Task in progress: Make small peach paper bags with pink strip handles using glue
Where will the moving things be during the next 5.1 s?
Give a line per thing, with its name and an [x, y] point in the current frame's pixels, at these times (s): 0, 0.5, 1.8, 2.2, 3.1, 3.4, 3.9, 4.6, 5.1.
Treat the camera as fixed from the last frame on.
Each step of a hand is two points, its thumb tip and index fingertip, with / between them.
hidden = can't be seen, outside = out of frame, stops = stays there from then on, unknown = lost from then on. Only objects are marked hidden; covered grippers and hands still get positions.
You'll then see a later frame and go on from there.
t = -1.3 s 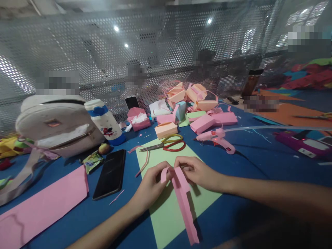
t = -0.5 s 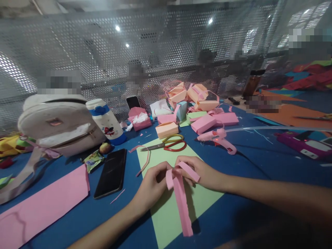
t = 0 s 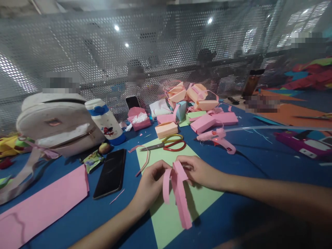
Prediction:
pink paper strip: [180, 181] [186, 170] [182, 176] [186, 173] [182, 174] [186, 174] [182, 176] stops
pink paper strip: [166, 184] [168, 186] [173, 193] [158, 193] [173, 189] [163, 183] [172, 187] [174, 186] [172, 194]

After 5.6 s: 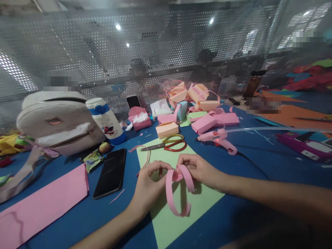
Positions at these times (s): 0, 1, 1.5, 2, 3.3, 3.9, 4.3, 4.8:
pink paper strip: [187, 176] [183, 180] [184, 178] [186, 180] [185, 175] [183, 178] [181, 178] [187, 184]
pink paper strip: [170, 196] [160, 195] [165, 195] [171, 194] hidden [129, 180] [123, 188] [111, 203]
left hand: [175, 173]/[173, 175] [172, 175]/[172, 174] [175, 173]/[173, 174] [173, 173]/[172, 176] [189, 207]/[205, 216] [121, 137]/[113, 120] [147, 156]/[155, 153] [148, 153]/[155, 148]
right hand: [175, 174]/[181, 172] [174, 173]/[179, 173] [174, 172]/[181, 172] [174, 173]/[181, 171] [176, 166]/[179, 165] [176, 171]/[178, 170] [173, 169]/[184, 175] [181, 169]/[178, 174]

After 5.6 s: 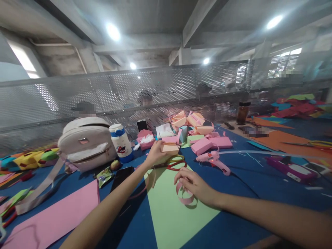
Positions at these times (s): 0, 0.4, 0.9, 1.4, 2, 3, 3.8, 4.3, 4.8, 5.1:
pink paper strip: [183, 197] [177, 202] [182, 203] [191, 194] [183, 181] [169, 166] [162, 165] [157, 165] stops
small peach paper bag: [170, 147] [167, 164] [170, 174] [174, 179] [178, 173] [175, 178] [172, 181] [173, 183] [173, 180] [174, 180]
left hand: [168, 149]/[166, 142] [163, 170]/[163, 159] [167, 177]/[170, 173] [178, 183]/[180, 183] [172, 179]/[173, 181] [167, 181]/[170, 172] [161, 172]/[162, 159] [157, 176]/[158, 153] [159, 173]/[160, 160] [154, 165]/[158, 160]
right hand: [179, 178]/[175, 185] [179, 176]/[177, 178] [184, 167]/[182, 169] [186, 173]/[181, 178] [187, 166]/[182, 167] [185, 168]/[180, 164] [184, 173]/[177, 172] [182, 170]/[182, 171] [182, 167]/[184, 168] [182, 167]/[184, 168]

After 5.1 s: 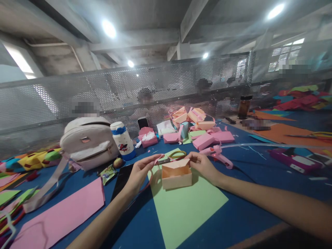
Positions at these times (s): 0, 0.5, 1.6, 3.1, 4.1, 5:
small peach paper bag: [177, 174] [176, 175] [177, 176] [171, 178] [174, 176] [169, 165]
left hand: [157, 160]/[160, 156] [160, 165]/[158, 158] [163, 168]/[160, 170] [161, 166]/[158, 167] [156, 160]/[157, 168] [155, 166]/[160, 167]

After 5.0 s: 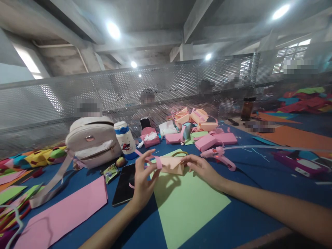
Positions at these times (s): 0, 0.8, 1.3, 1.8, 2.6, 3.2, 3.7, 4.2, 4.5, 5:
pink paper strip: [158, 163] [188, 188] [179, 169] [184, 171] [181, 181] [182, 180] [183, 182] [181, 181] [180, 191] [187, 194]
left hand: [158, 166]/[162, 167] [188, 198]/[188, 192] [171, 175]/[167, 186] [176, 183]/[169, 194] [177, 180]/[179, 183] [179, 183]/[180, 185] [180, 181]/[180, 184] [176, 182]/[179, 182] [169, 189]/[171, 189] [175, 203]/[177, 202]
right hand: [186, 163]/[182, 162] [186, 180]/[185, 186] [193, 154]/[188, 159] [188, 169]/[189, 168] [181, 181]/[187, 186] [180, 179]/[183, 184] [180, 183]/[185, 187] [182, 180]/[183, 187] [198, 192]/[191, 200] [202, 184]/[195, 197]

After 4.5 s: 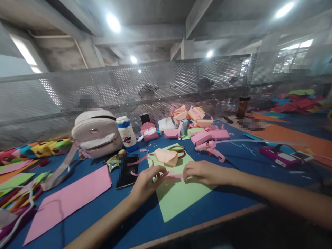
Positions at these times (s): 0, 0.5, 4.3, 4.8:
pink paper strip: [175, 176] [181, 179] [169, 180] [175, 182]
left hand: [166, 174]/[167, 175] [170, 185]/[172, 185] unknown
right hand: [190, 177]/[184, 184] [194, 171]/[187, 182] [176, 174]/[176, 180] [184, 177]/[187, 188]

